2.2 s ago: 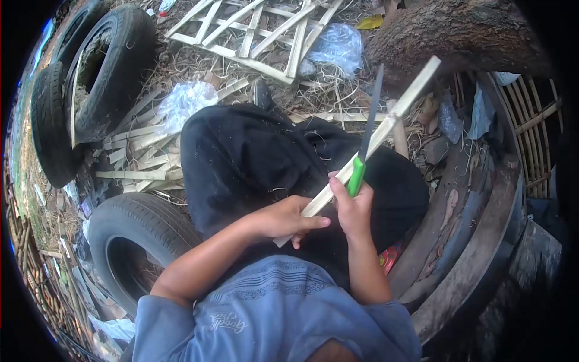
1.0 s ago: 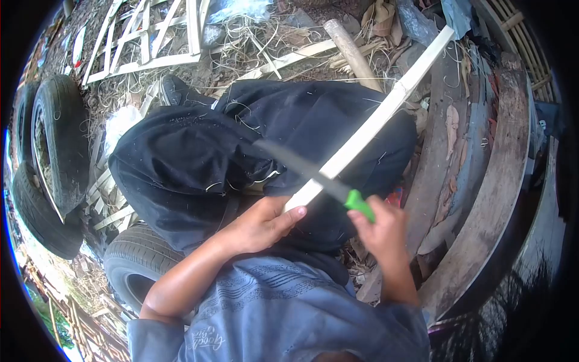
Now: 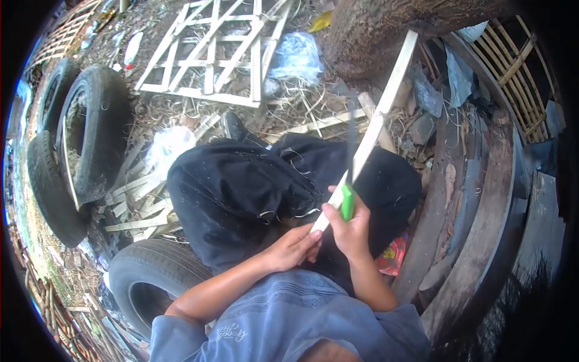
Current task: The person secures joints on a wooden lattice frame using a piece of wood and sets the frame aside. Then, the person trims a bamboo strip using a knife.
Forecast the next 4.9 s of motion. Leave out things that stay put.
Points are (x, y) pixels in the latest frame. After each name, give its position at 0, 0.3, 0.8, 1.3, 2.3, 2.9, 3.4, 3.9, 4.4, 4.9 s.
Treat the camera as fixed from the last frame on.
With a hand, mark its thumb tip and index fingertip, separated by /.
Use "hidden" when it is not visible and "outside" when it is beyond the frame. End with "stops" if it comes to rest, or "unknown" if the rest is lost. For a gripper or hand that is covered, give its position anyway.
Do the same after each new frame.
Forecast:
long bamboo strip: (366, 147) (311, 129) (238, 208) (219, 109) (209, 122) (211, 122) (205, 119) (199, 136) (204, 134) (204, 123)
green-handled knife: (350, 172) (296, 185) (278, 225) (254, 165) (199, 133) (226, 67) (224, 71) (208, 104) (223, 79) (202, 125)
left hand: (319, 230)/(319, 244) (281, 226)/(277, 217) (172, 211)/(168, 185) (189, 210)/(198, 233) (198, 204)/(206, 225) (199, 201)/(207, 222) (194, 197)/(205, 221) (188, 196)/(195, 225) stops
right hand: (325, 203)/(330, 192) (317, 215)/(320, 208) (329, 213)/(316, 203) (283, 183)/(302, 176) (223, 126)/(250, 121) (241, 72)/(267, 79) (234, 81)/(254, 90) (226, 111)/(248, 109) (241, 83)/(264, 76) (226, 123)/(245, 109)

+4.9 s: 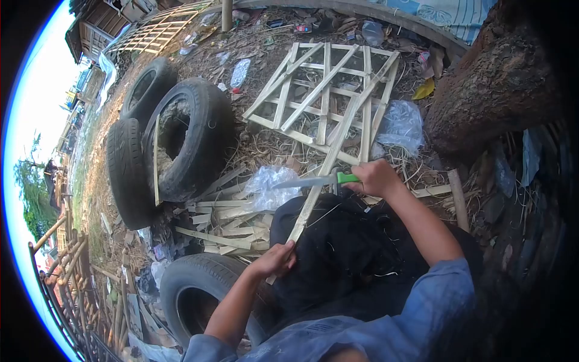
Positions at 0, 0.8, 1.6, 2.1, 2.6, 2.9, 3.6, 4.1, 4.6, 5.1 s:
long bamboo strip: (321, 178) (330, 168) (324, 181) (325, 185) (327, 195) (326, 199) (334, 188) (342, 192) stops
green-handled knife: (321, 181) (382, 134) (333, 166) (354, 154) (335, 210) (313, 229) (327, 194) (371, 164) (331, 210) (340, 198)
left hand: (291, 238)/(288, 265) (293, 239)/(294, 265) (298, 241)/(301, 263) (302, 244)/(300, 262) (298, 254)/(296, 264) (299, 255)/(294, 265) (295, 259)/(291, 268) (298, 260)/(287, 277) (300, 260)/(293, 273) (302, 259)/(295, 274)
right hand: (344, 185)/(361, 175) (389, 148)/(392, 163) (349, 177)/(367, 181) (361, 164)/(379, 174) (343, 223)/(360, 227) (329, 242)/(348, 243) (342, 209)/(357, 208) (382, 189)/(380, 196) (349, 230)/(350, 237) (354, 220)/(356, 228)

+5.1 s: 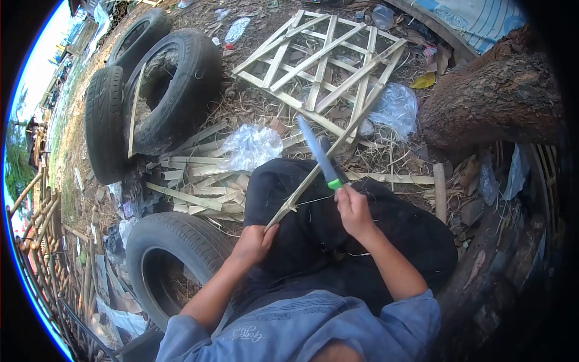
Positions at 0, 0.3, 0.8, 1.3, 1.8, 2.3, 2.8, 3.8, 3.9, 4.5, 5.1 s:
long bamboo strip: (324, 160) (325, 158) (329, 156) (327, 157) (327, 157) (328, 153) (322, 155) (316, 151) (315, 151) (315, 151) (326, 155)
green-handled knife: (326, 166) (315, 174) (325, 170) (301, 196) (297, 204) (322, 188) (362, 115) (302, 175) (301, 175) (302, 165) (378, 144)
right hand: (338, 191)/(338, 200) (333, 197)/(335, 205) (333, 199)/(334, 206) (323, 210)/(329, 211) (322, 215)/(326, 214) (332, 200)/(334, 191) (373, 135)/(382, 140) (322, 185)/(340, 184) (319, 186)/(338, 184) (321, 179)/(340, 177) (381, 153)/(385, 163)

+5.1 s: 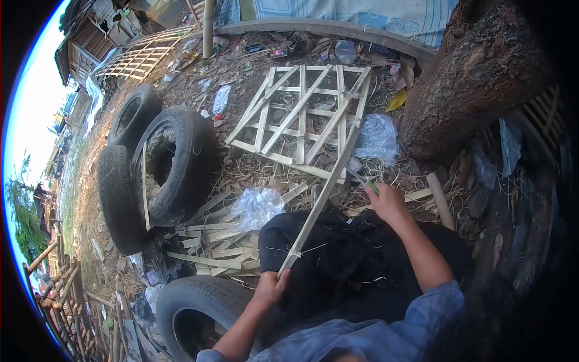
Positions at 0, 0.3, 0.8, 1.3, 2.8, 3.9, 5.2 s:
long bamboo strip: (321, 201) (323, 205) (310, 201) (319, 200) (316, 227) (329, 220) (328, 221)
green-handled knife: (362, 179) (378, 167) (325, 181) (348, 176) (390, 173) (414, 171) (399, 179)
left hand: (288, 271)/(283, 286) (284, 268)/(281, 290) (284, 267)/(281, 289) (284, 268)/(282, 290) (279, 285)/(273, 292) (280, 276)/(270, 283) (279, 276)/(268, 284)
right hand: (366, 187)/(374, 193) (384, 178)/(378, 201) (337, 190)/(349, 185) (356, 189)/(362, 198) (395, 193)/(385, 200) (421, 193)/(406, 204) (414, 193)/(401, 212)

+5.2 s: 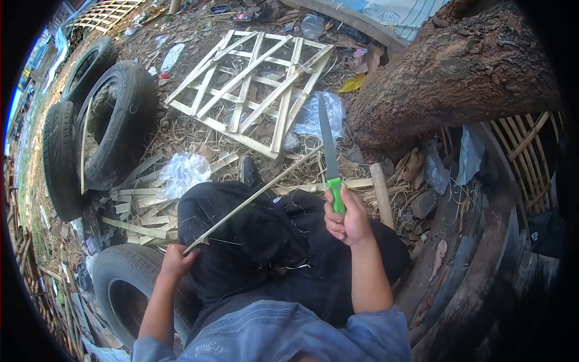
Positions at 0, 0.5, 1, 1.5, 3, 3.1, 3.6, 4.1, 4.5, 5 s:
long bamboo strip: (253, 197) (255, 197) (251, 200) (244, 204) (233, 194) (234, 193) (236, 196) (253, 203) (258, 203) (252, 220)
green-handled knife: (331, 163) (347, 161) (330, 164) (317, 173) (337, 166) (338, 166) (334, 165) (382, 168) (288, 177) (343, 171)
left hand: (197, 251)/(188, 259) (198, 252)/(188, 259) (199, 250)/(188, 260) (198, 253)/(189, 259) (194, 249)/(188, 260) (195, 249)/(189, 259) (194, 250)/(186, 259) (198, 252)/(190, 258) (200, 253)/(193, 257) (196, 270)/(176, 233)
right hand: (346, 183)/(329, 201) (356, 183)/(338, 198) (345, 186)/(327, 202) (335, 201)/(317, 215) (352, 190)/(334, 204) (350, 192)/(332, 208) (346, 189)/(327, 206) (380, 191)/(356, 201) (297, 205)/(289, 219) (325, 194)/(325, 206)

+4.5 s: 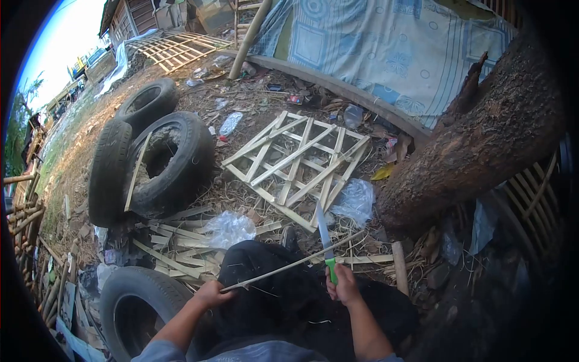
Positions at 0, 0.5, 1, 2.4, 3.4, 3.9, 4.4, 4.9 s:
long bamboo strip: (295, 264) (292, 274) (280, 276) (271, 277) (294, 268) (289, 264) (288, 256) (292, 250)
green-handled knife: (327, 244) (369, 243) (364, 246) (347, 250) (341, 258) (364, 245) (271, 265) (266, 263)
left hand: (235, 295)/(225, 297) (239, 301)/(231, 270) outside outside (227, 298)/(218, 272) (235, 295)/(222, 298) (238, 285)/(223, 297) (238, 286)/(225, 296)
right hand: (331, 266)/(322, 277) (354, 260)/(353, 269) (350, 260)/(349, 265) (349, 258)/(339, 260) (343, 256)/(337, 269) (360, 262)/(346, 261) (282, 277)/(290, 277) (273, 274)/(289, 278)

